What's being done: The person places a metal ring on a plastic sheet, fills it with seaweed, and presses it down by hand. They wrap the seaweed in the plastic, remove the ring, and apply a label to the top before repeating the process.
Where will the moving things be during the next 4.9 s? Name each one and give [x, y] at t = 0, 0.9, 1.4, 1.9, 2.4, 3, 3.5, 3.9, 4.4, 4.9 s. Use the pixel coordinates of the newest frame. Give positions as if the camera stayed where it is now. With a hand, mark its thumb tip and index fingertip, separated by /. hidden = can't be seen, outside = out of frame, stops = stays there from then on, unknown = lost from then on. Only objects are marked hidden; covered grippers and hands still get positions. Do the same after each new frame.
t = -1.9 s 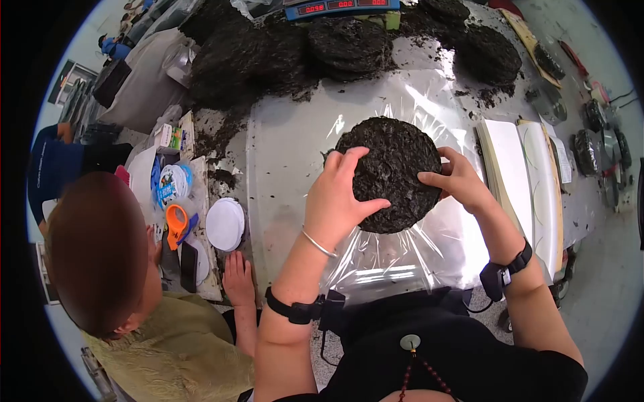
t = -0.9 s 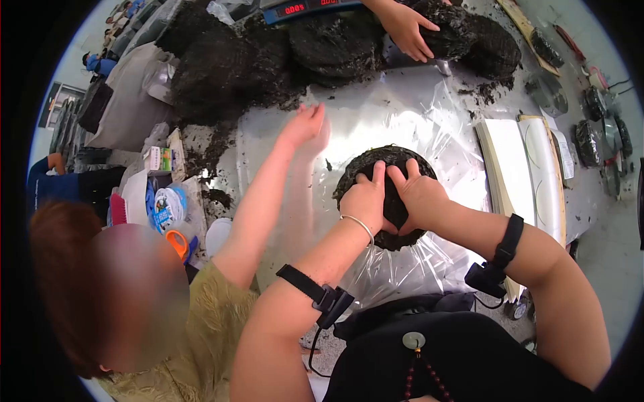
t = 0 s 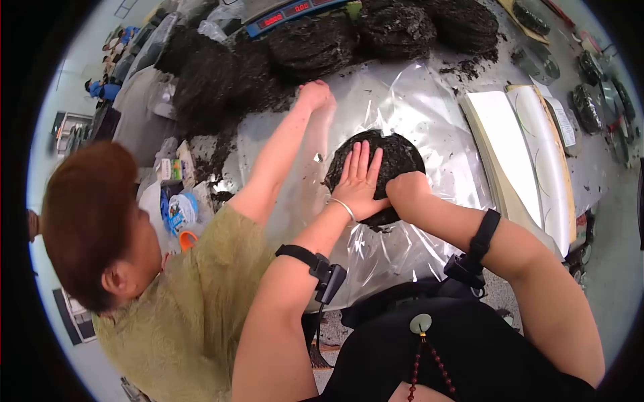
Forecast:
round seaweed cake: [377, 176] [375, 178] [395, 167] [399, 166] [396, 172] [400, 177] [399, 179] [397, 180] [393, 179] [392, 177]
clear plastic sheet: [387, 246] [387, 246] [384, 162] [397, 150] [396, 157] [421, 181] [418, 184] [411, 184] [401, 180] [399, 178]
stack of label sheets: [516, 166] [516, 166] [516, 166] [516, 166] [516, 166] [525, 179] [505, 180] [541, 175] [581, 134] [546, 158]
left hand: [392, 205]/[375, 149] [413, 312]/[396, 284] [402, 183]/[396, 168] [385, 169]/[394, 148] [403, 195]/[393, 147] [409, 199]/[406, 161] [409, 200]/[398, 160] [410, 198]/[395, 161] [406, 194]/[389, 162] unknown
right hand: [399, 205]/[402, 198] [407, 229]/[445, 175] [393, 176]/[384, 155] [400, 188]/[388, 172] [395, 182]/[391, 162] [567, 232]/[579, 222] [540, 263]/[561, 244] [567, 241]/[565, 236] unknown

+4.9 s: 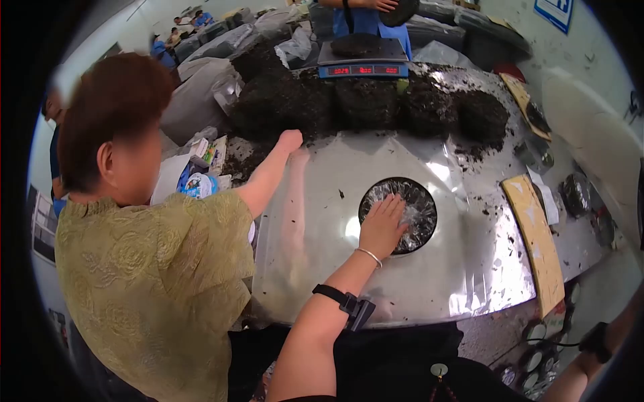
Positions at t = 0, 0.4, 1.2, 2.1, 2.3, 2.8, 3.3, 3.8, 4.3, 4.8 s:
stack of label sheets: [528, 226] [501, 243] [487, 256] [443, 292] [449, 278] [448, 294] [484, 304] [478, 302] [479, 294] [483, 303]

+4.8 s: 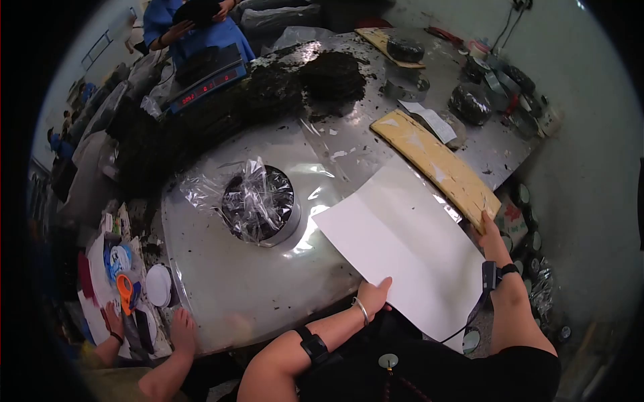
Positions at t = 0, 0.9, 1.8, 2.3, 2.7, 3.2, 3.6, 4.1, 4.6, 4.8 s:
stack of label sheets: [406, 249] [401, 207] [412, 199] [435, 187] [435, 180] stops
long yellow board: [440, 166] [431, 174] [440, 181] [387, 127] [393, 123] stops
left hand: [391, 278]/[391, 278] [386, 204]/[379, 211] [410, 184]/[412, 193] [437, 207]/[443, 182] [447, 202]/[452, 178] [449, 199]/[454, 175] [412, 224]/[418, 208] [251, 254]/[201, 233] [247, 217]/[237, 197] [246, 216]/[231, 182]
right hand: [483, 209]/[480, 212] [466, 231]/[461, 229] [459, 272]/[469, 254] [481, 241]/[492, 240] [486, 237]/[496, 238] [489, 235]/[490, 234] [501, 213]/[514, 197] [311, 224]/[324, 154] [252, 208]/[243, 192] [251, 212]/[239, 196]

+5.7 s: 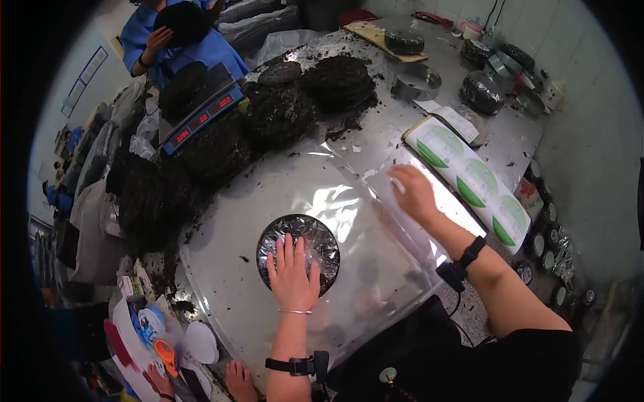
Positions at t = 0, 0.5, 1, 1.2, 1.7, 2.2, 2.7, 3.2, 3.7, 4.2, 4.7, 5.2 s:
round seaweed cake: [298, 255] [298, 256] [298, 256] [299, 256] [299, 255] [296, 259] [303, 267] [315, 268] [324, 265] [320, 269] [414, 211] hidden
clear plastic sheet: [302, 251] [300, 251] [299, 252] [300, 252] [283, 227] [267, 268] [278, 241] [292, 247] [304, 243] [295, 262] [407, 215] hidden
metal ring mold: [299, 256] [299, 256] [299, 256] [299, 256] [299, 256] [299, 256] [299, 256] [299, 256] [327, 262] [396, 299] [472, 318] [462, 311]
round green and white label: [441, 146] [439, 145] [438, 144] [462, 134] [294, 260] [292, 257] [294, 269] [314, 271] [325, 269] [320, 273] [417, 213] hidden
left hand: [314, 265]/[299, 239] [324, 263]/[297, 237] [327, 263]/[296, 239] [325, 262]/[296, 237] [308, 258]/[299, 243] [308, 302]/[289, 277] [253, 261]/[259, 255] [444, 272]/[426, 228] [281, 257]/[279, 267] [411, 295]/[386, 273] [410, 243]/[397, 234] [335, 311]/[306, 290]
right hand: [394, 188]/[388, 176] [432, 166]/[428, 155] [434, 161]/[433, 155] [477, 135]/[479, 140] [325, 281]/[303, 252] [284, 260]/[263, 239] [305, 311]/[279, 301] [316, 305]/[290, 286] [320, 307]/[297, 288] [325, 302]/[304, 286] [419, 351]/[427, 346] [477, 287]/[434, 307]

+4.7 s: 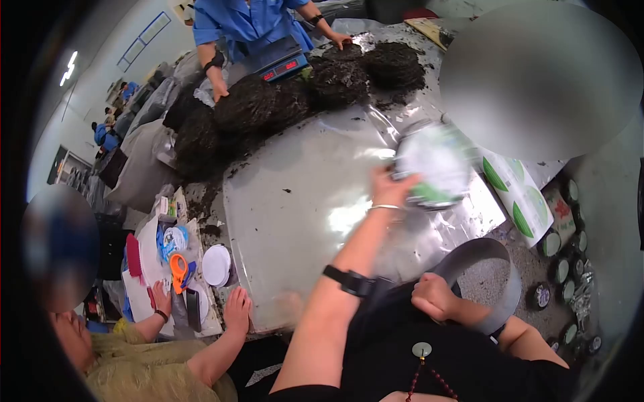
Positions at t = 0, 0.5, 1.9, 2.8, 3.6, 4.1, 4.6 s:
metal ring mold: [475, 286] [467, 274] [448, 145] [307, 191] stops
left hand: [424, 184]/[417, 180] [348, 252]/[327, 225] [401, 234]/[398, 237] [336, 246]/[333, 236] [234, 266]/[233, 263] [225, 267]/[224, 267] [223, 266]/[221, 267]
right hand: [415, 306]/[425, 305] [483, 245]/[439, 262] [420, 171]/[415, 159] [341, 202]/[332, 187] [381, 165]/[381, 155] [297, 108]/[297, 106] [251, 117]/[232, 103]

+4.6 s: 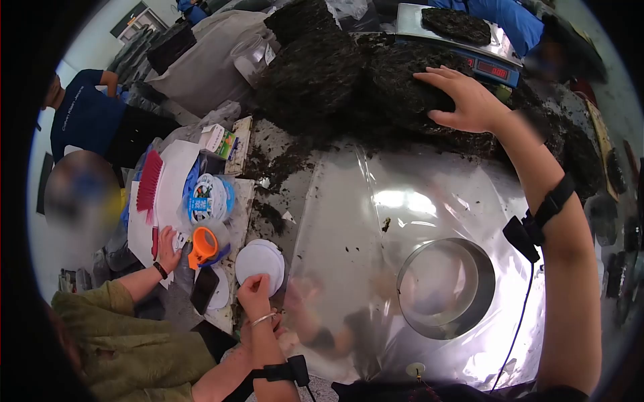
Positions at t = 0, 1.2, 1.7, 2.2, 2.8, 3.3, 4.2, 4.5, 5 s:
white paper disc: [259, 268] [236, 256] [442, 325] hidden hidden hidden hidden hidden hidden
round seaweed cake: [418, 82] [586, 250] [506, 287] [445, 282] [448, 282] [450, 289] hidden hidden hidden
round seaweed cake: hidden [421, 89] [421, 89] [421, 89] [421, 89] [421, 89] [472, 277] [461, 303] [445, 280]
left hand: [268, 278]/[265, 276] [246, 280]/[247, 266] [441, 327]/[443, 303] [425, 319]/[439, 255] [443, 274]/[447, 238] [442, 281]/[433, 227] [346, 280]/[347, 251] [439, 347]/[453, 297] [430, 320]/[439, 257]
right hand: [436, 119]/[419, 73] [588, 309]/[605, 290] [511, 338]/[519, 323] [444, 326]/[453, 266] [474, 234]/[463, 223] [464, 197]/[473, 178] [490, 332]/[477, 333] [463, 348]/[452, 335] [449, 322]/[455, 265]

